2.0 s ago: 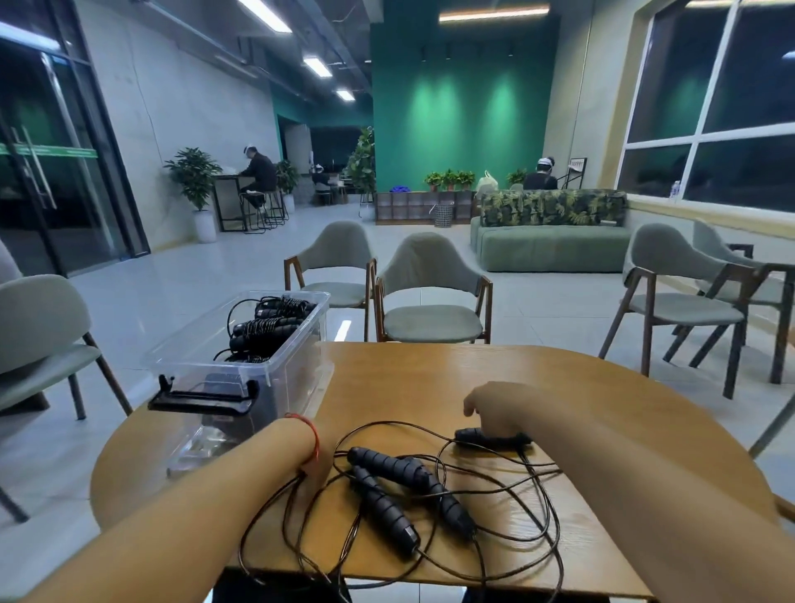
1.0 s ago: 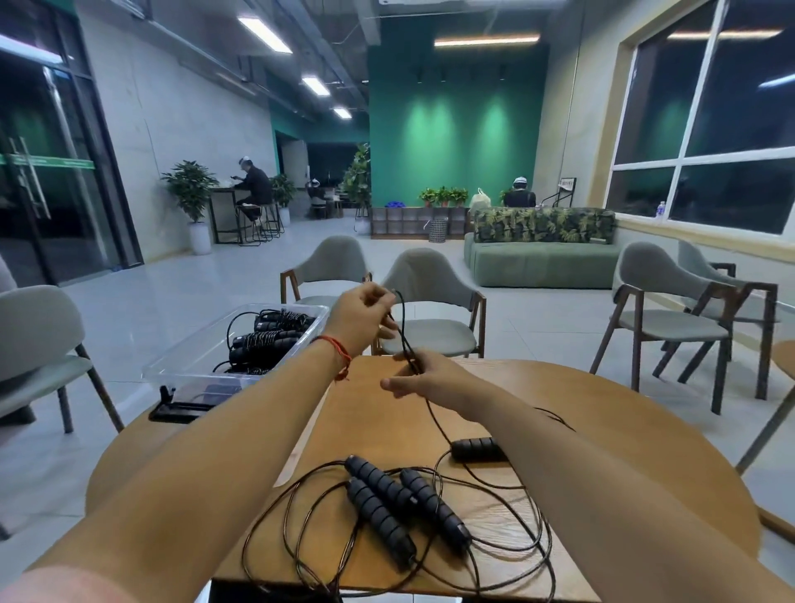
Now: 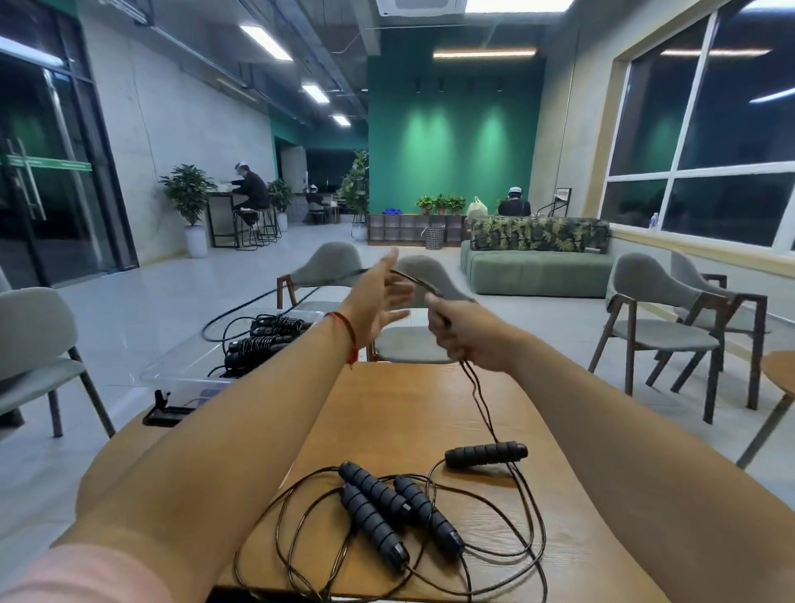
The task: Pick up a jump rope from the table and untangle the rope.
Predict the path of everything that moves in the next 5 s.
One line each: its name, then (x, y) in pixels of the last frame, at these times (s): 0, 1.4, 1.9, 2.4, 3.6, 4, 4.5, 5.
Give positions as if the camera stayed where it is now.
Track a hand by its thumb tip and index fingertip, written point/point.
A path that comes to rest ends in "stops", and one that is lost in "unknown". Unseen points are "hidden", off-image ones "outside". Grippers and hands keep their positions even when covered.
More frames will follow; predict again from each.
black jump rope with foam handles: (460, 429) (436, 412) (435, 400) (420, 383) (439, 369) (428, 364) (433, 366) (443, 375)
left hand: (402, 254)/(413, 282) (441, 277)/(448, 296) (428, 264)/(455, 297) (398, 343)/(411, 361) (412, 299)/(422, 314) (340, 299)/(349, 306) (420, 310)/(416, 322) (399, 331)/(400, 331)
right hand: (427, 298)/(439, 323) (432, 262)/(414, 300) (425, 239)/(428, 263) (452, 224)/(445, 238) (436, 282)/(435, 292) (422, 285)/(421, 296) (438, 285)/(435, 296) (443, 286)/(441, 296)

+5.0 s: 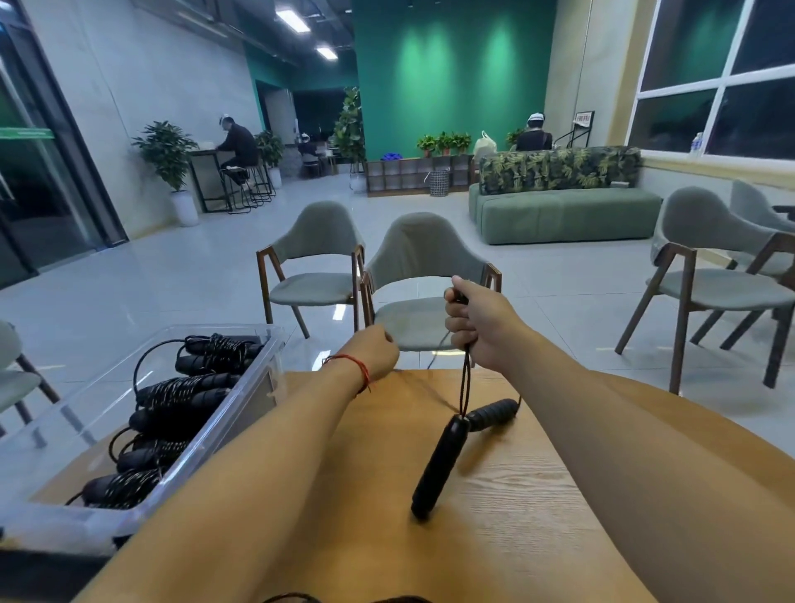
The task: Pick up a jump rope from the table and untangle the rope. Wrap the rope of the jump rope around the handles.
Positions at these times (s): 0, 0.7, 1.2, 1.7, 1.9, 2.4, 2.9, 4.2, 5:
black jump rope with foam handles: (462, 423) (424, 382) (398, 407) (399, 404) (398, 401) (400, 407) (352, 383) (418, 411) (371, 374)
left hand: (393, 345)/(395, 342) (458, 402)/(449, 365) (417, 399)/(418, 403) (418, 410)/(423, 398) (417, 415)/(426, 402) (420, 413)/(423, 415) (366, 371)/(369, 362) (425, 416)/(427, 419) (374, 368)/(372, 370)
right hand: (456, 280)/(452, 299) (437, 234)/(428, 246) (417, 317)/(417, 333) (409, 364)/(401, 368) (414, 356)/(407, 357) (438, 357)/(425, 382) (394, 397)/(401, 411) (406, 381)/(424, 386) (414, 370)/(421, 387)

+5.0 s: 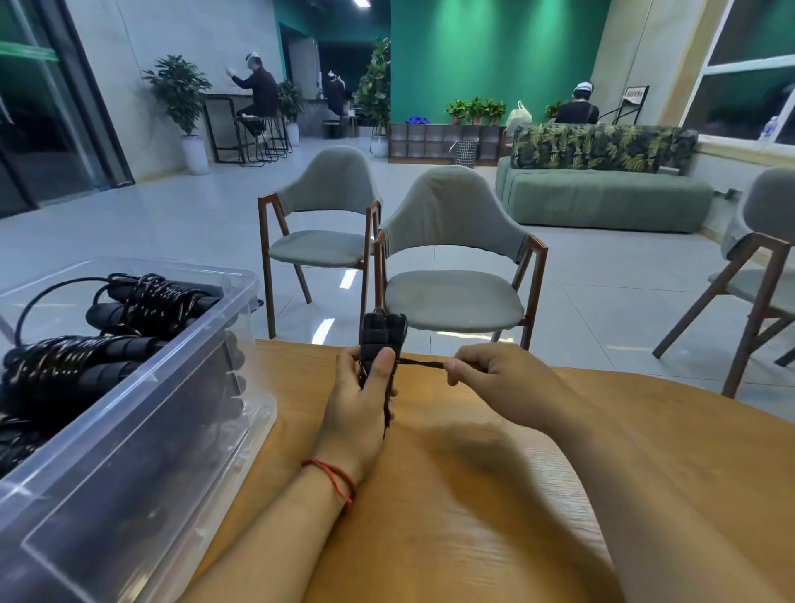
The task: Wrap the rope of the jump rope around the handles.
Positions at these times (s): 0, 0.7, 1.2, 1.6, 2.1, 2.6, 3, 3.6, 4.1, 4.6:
black jump rope with foam handles: (381, 358) (470, 438) (467, 434) (374, 361) (377, 361) (461, 437) (480, 441) (389, 341) (404, 372) (482, 429)
left hand: (387, 350)/(383, 352) (472, 458)/(467, 404) (480, 461)/(456, 375) (379, 342)/(387, 355) (361, 354)/(373, 362) (439, 405)/(457, 417) (484, 469)/(457, 399) (362, 338)/(379, 340) (379, 355)/(388, 370) (419, 363)/(432, 401)
right hand: (446, 360)/(453, 385) (437, 406)/(455, 409) (420, 401)/(440, 398) (406, 384)/(408, 395) (408, 385)/(419, 396) (435, 408)/(457, 397) (452, 406)/(458, 393) (421, 373)/(417, 398) (394, 407)/(406, 409) (452, 414)/(457, 409)

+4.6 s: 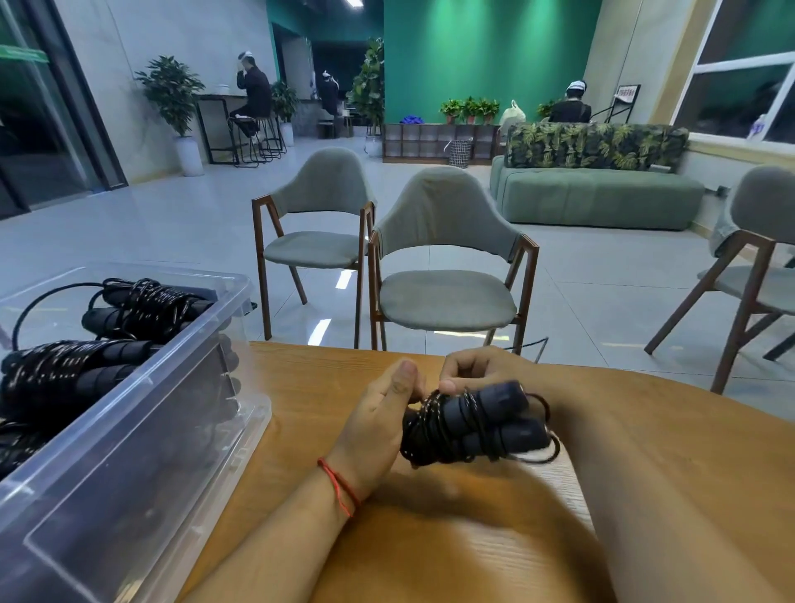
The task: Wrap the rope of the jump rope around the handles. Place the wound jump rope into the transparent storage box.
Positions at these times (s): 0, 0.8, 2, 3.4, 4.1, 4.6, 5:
black jump rope with foam handles: (470, 425) (385, 362) (371, 345) (432, 325) (192, 212) outside outside
left hand: (408, 362)/(422, 399) (392, 359)/(377, 354) (385, 358)/(359, 339) (373, 338)/(399, 344) (233, 251)/(223, 189) outside outside
right hand: (441, 411)/(446, 406) (407, 355)/(422, 373) (419, 390)/(388, 371) (423, 303)/(417, 317) (277, 222)/(284, 203) outside outside

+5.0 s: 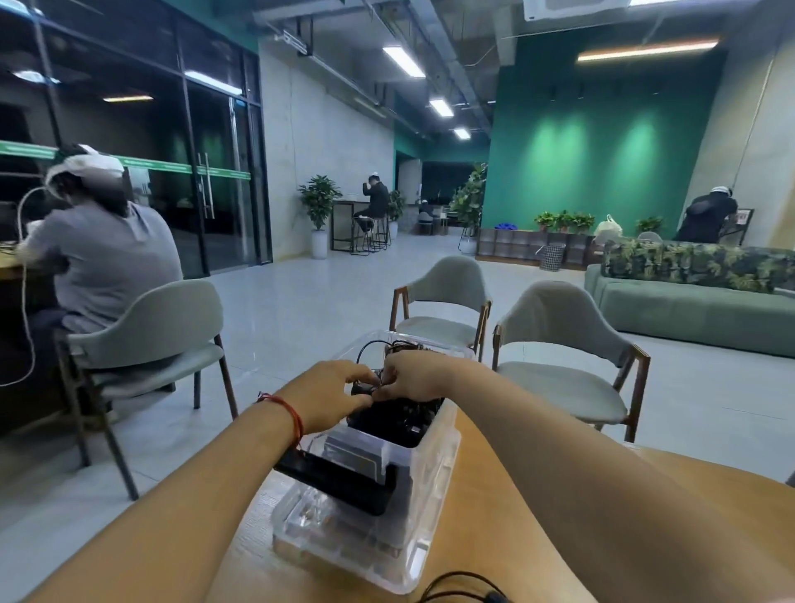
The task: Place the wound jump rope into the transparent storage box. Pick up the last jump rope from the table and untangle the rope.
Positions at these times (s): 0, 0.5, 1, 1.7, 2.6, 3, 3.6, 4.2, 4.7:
black jump rope with foam handles: (376, 392) (391, 398) (406, 405) (397, 417) stops
black jump rope with foam handles: (478, 593) (478, 593) (478, 593) outside (670, 410) (701, 392) (680, 529) outside (691, 540)
left hand: (372, 396)/(378, 378) (388, 416)/(383, 403) (380, 397)/(383, 392) outside/(510, 597) (711, 342)/(682, 334) (770, 419)/(733, 410) (589, 468)/(575, 483) (651, 512)/(616, 520) (563, 401)/(552, 416)
right hand: (373, 396)/(391, 391) (403, 411)/(401, 403) (426, 391)/(426, 389) outside (722, 313)/(706, 300) (753, 287)/(754, 289) (752, 472)/(771, 467) (662, 493)/(640, 492) (759, 450)/(771, 501)

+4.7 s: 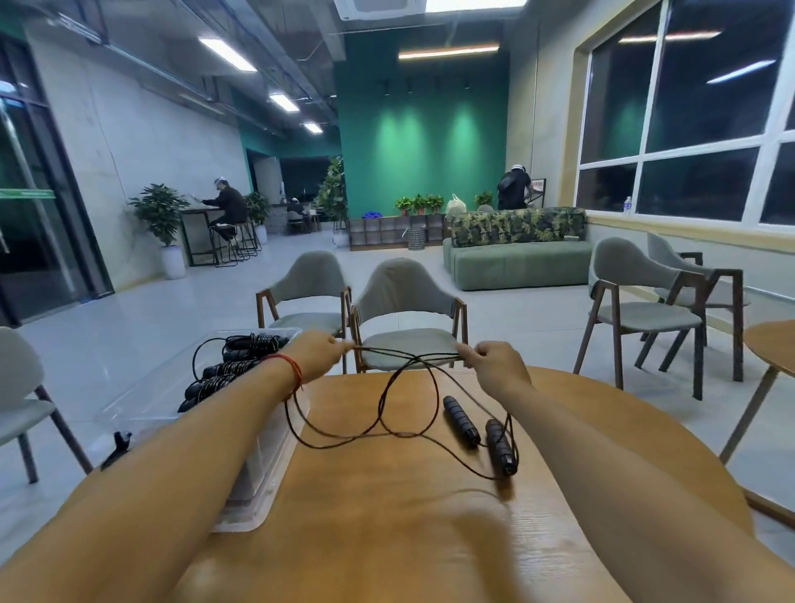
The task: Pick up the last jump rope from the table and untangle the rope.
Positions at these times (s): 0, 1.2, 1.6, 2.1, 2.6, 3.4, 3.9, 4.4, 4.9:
black jump rope with foam handles: (435, 410) (441, 420) (434, 414) (449, 410) (438, 421) (436, 424) (435, 422) (427, 381) (412, 335)
left hand: (342, 344)/(341, 358) (394, 415)/(412, 399) (394, 393)/(407, 403) (330, 434)/(324, 438) (375, 391)/(380, 403) (375, 401)/(366, 392) (366, 337)/(367, 339) (383, 248)/(379, 255) (369, 206)/(354, 232)
right hand: (459, 342)/(470, 371) (458, 343)/(458, 369) (463, 343)/(466, 371) (492, 327)/(488, 353) (464, 350)/(464, 373) (473, 358)/(475, 369) (385, 343)/(387, 353) (404, 243)/(404, 237) (444, 152)/(438, 158)

